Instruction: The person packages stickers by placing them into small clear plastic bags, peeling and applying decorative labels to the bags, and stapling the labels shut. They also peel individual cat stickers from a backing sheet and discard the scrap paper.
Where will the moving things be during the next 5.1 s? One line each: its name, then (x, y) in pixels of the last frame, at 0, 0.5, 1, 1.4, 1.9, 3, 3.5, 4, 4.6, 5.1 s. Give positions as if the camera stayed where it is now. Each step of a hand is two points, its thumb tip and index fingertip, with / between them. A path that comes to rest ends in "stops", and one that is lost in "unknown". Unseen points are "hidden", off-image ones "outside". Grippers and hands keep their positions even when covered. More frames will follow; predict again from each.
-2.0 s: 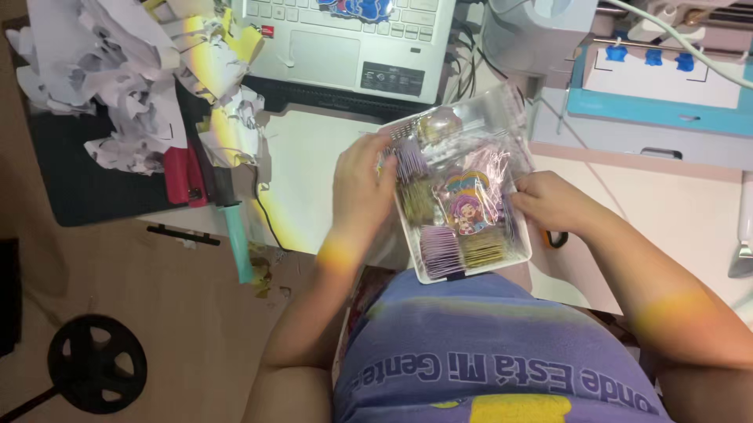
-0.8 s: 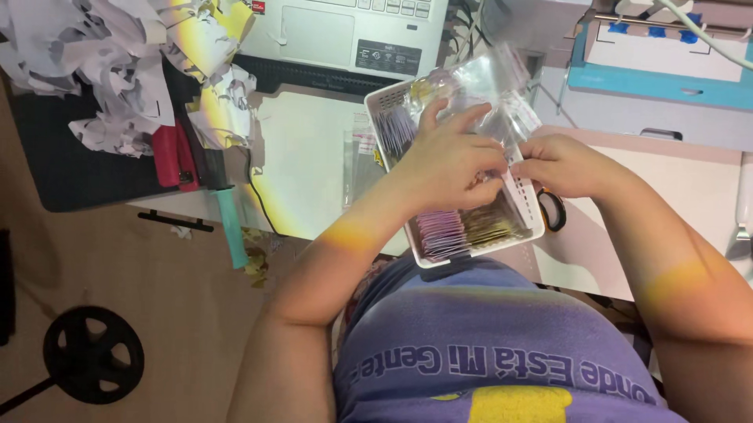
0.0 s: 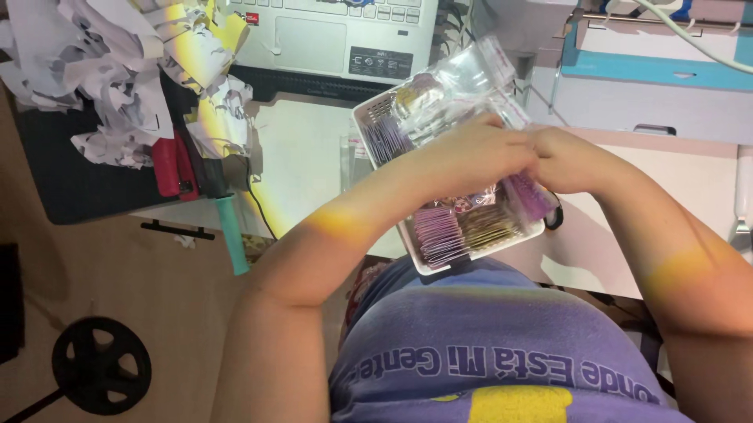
white plastic basket: (447, 176) (468, 169) (460, 129) (452, 143) (456, 141) (466, 146) (450, 126) (450, 129) (448, 127) (446, 121)
purple label card: (532, 196) (423, 64) hidden hidden hidden hidden hidden hidden hidden hidden
bunch of bagged girl stickers: (476, 176) (477, 161) (481, 135) (474, 148) (472, 157) (483, 154) (471, 121) (469, 133) (466, 128) (433, 147)
left hand: (523, 162)/(528, 169) (379, 95)/(400, 87) (412, 168)/(418, 163) (401, 191)/(404, 175) (408, 195)/(411, 165) (409, 191)/(417, 184) (403, 178)/(410, 172) (402, 181)/(407, 176) (407, 187)/(411, 157) (416, 177)/(401, 144)
right hand: (511, 159)/(497, 166) (519, 161)/(517, 174) (518, 140)/(518, 154) (508, 87)/(499, 59) (483, 121)/(488, 71) (518, 53)/(515, 60) (468, 229)/(459, 188) (478, 198)/(487, 105) (494, 130)/(585, 48) (460, 185)/(456, 172)

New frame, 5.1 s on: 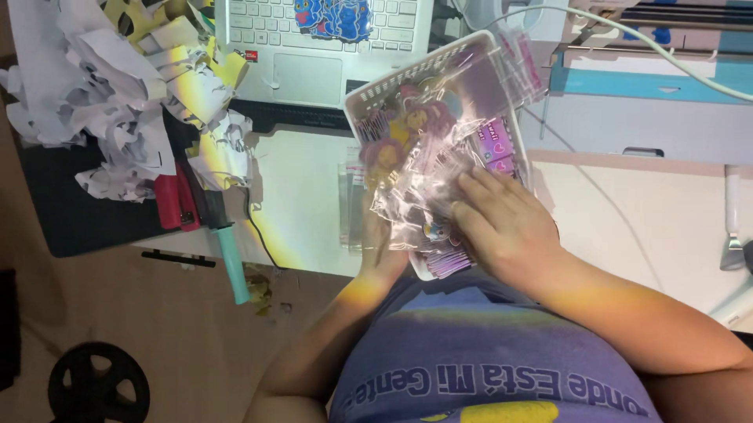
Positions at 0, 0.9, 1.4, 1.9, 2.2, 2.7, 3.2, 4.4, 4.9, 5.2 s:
white plastic basket: (441, 155) (466, 174) (457, 171) (465, 169) (436, 162) (436, 178) (441, 187) (436, 159) (433, 153) (432, 152)
bunch of bagged girl stickers: (429, 182) (468, 189) (480, 153) (489, 148) (460, 149) (457, 168) (444, 203) (455, 183) (432, 179) (448, 176)
left hand: (413, 209)/(398, 176) (424, 203)/(426, 181) (424, 204)/(416, 208) (413, 207)/(405, 186) (399, 199)/(382, 175) (399, 217)/(392, 197) (408, 231)/(402, 211) (393, 218)/(391, 196) (411, 207)/(394, 174) (414, 211)/(401, 183)
right hand: (457, 218)/(452, 206) (385, 176)/(405, 92) (378, 174)/(399, 167) (361, 172)/(369, 165) (461, 160)/(474, 153) (523, 128)/(561, 93) (462, 222)/(461, 212) (531, 173)/(528, 143) (466, 231)/(467, 192) (504, 204)/(549, 146)

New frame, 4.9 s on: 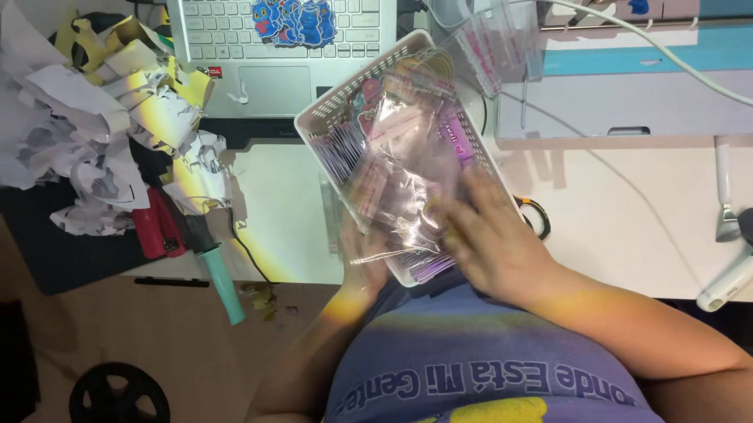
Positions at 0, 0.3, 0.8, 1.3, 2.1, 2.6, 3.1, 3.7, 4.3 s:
white plastic basket: (409, 160) (408, 159) (412, 162) (413, 155) (412, 156) (426, 154) (425, 155) (420, 154) (405, 154)
bunch of bagged girl stickers: (409, 188) (425, 184) (414, 180) (411, 155) (428, 128) (442, 120) (445, 123) (435, 135) (429, 134)
left hand: (391, 219)/(373, 184) (395, 222)/(381, 192) (401, 234)/(381, 190) (397, 214)/(373, 191) (394, 228)/(391, 203) (410, 226)/(394, 187) (407, 227)/(394, 189) (402, 223)/(394, 191) (402, 236)/(381, 204)
right hand: (450, 238)/(446, 199) (485, 208)/(526, 145) (448, 203)/(472, 149) (414, 249)/(421, 169) (434, 168)/(429, 119) (404, 197)/(403, 116) (405, 189)/(407, 114) (451, 179)/(448, 116) (473, 191)/(484, 151)

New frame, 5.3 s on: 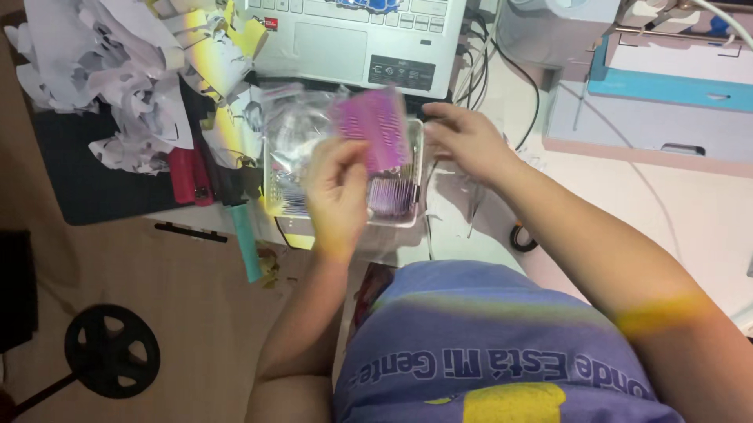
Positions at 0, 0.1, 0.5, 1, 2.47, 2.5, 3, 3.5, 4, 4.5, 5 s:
purple label card: (374, 129) (408, 136) (476, 162) (489, 165) (489, 165) (489, 165) (489, 165) (489, 165) (489, 165) (489, 165) (487, 181)
small clear plastic bag: hidden hidden hidden hidden hidden hidden (453, 188) (455, 198) (466, 189) (492, 216) (485, 242)
left hand: (362, 164)/(367, 145) (386, 165)/(396, 149) (449, 192)/(450, 174) (399, 209)/(397, 211) (459, 240)/(465, 198) (462, 238)/(462, 193) (447, 225)/(446, 199) (453, 228)/(442, 206) (446, 228)/(443, 206) (484, 235)/(468, 212) (474, 239)/(484, 223)
right hand: (423, 126)/(423, 109) (449, 118)/(441, 107) (480, 161)/(483, 153) (454, 209)/(452, 198) (478, 193)/(483, 178) (476, 192)/(480, 177) (458, 189)/(455, 185) (452, 192)/(451, 184) (475, 193)/(475, 186) (544, 187)/(541, 178) (506, 187)/(509, 179)

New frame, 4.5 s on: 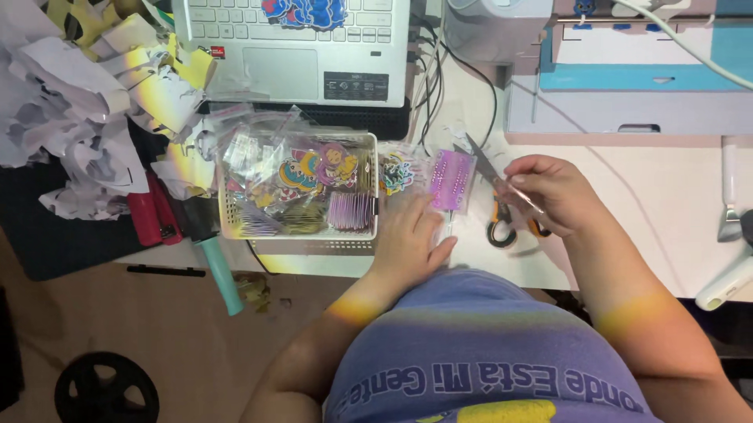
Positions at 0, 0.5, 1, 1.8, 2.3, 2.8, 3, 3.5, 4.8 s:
purple label card: (452, 180) (452, 183) (477, 131) (458, 115) stops
stack of die-cut cartoon stickers: (398, 174) (398, 174) (398, 174) (388, 167) (423, 168) (472, 169) (486, 160) (493, 151) (506, 142)
small clear plastic bag: (461, 217) (459, 244) (449, 230) (423, 220) (429, 204) hidden hidden hidden hidden
left hand: (456, 237)/(437, 216) (448, 243)/(456, 225) (439, 242)/(434, 226) (433, 242)/(427, 238) (421, 213)/(416, 202) (462, 166)/(473, 161) (472, 159)/(487, 157) (473, 155)/(477, 147) (453, 146)/(457, 152)
right hand: (508, 182)/(505, 173) (473, 187)/(475, 178) (489, 131)/(489, 118) (390, 184)/(385, 166) (442, 144)/(428, 126) (481, 169)/(476, 159) (496, 164)/(484, 156) (487, 158)/(507, 120) (519, 139)/(521, 119)

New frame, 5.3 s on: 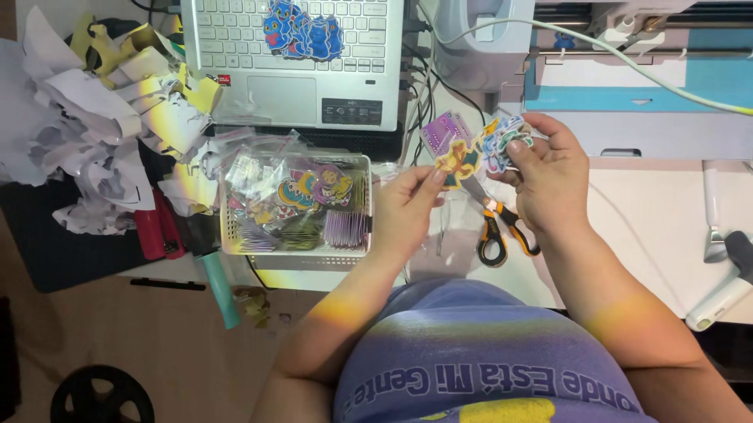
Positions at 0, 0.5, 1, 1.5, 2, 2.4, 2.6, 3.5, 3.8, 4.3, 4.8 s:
stack of die-cut cartoon stickers: (506, 143) (504, 144) (489, 160) (521, 146) (505, 165) (498, 186) (497, 202) (484, 193) (483, 183) (475, 186) (473, 186)
orange dragon sticker: (458, 162) (454, 153) (480, 156) (516, 146) (499, 165) (497, 188) (496, 203) (482, 193) (480, 183) (473, 186) (470, 186)
small clear plastic bag: hidden hidden hidden (453, 180) (456, 176) (451, 168) (453, 171) (460, 177) (452, 170) (432, 160) (433, 162)
left hand: (440, 169)/(444, 171) (440, 171)/(451, 169) (468, 179)/(454, 167) (463, 191)/(448, 149) (450, 181)/(445, 184) (455, 175)/(453, 194) (457, 179)/(453, 198) (462, 186)/(456, 198) (425, 177)/(398, 136) (438, 157)/(423, 140) (444, 161)/(428, 146)
right hand: (515, 143)/(525, 121) (513, 153)/(530, 145) (487, 164)/(512, 152) (520, 154)/(540, 129) (505, 172)/(506, 150) (503, 188)/(492, 169) (501, 200)/(484, 180) (487, 196)/(478, 167) (495, 188)/(488, 178) (482, 193)/(492, 137) (473, 192)/(472, 176)

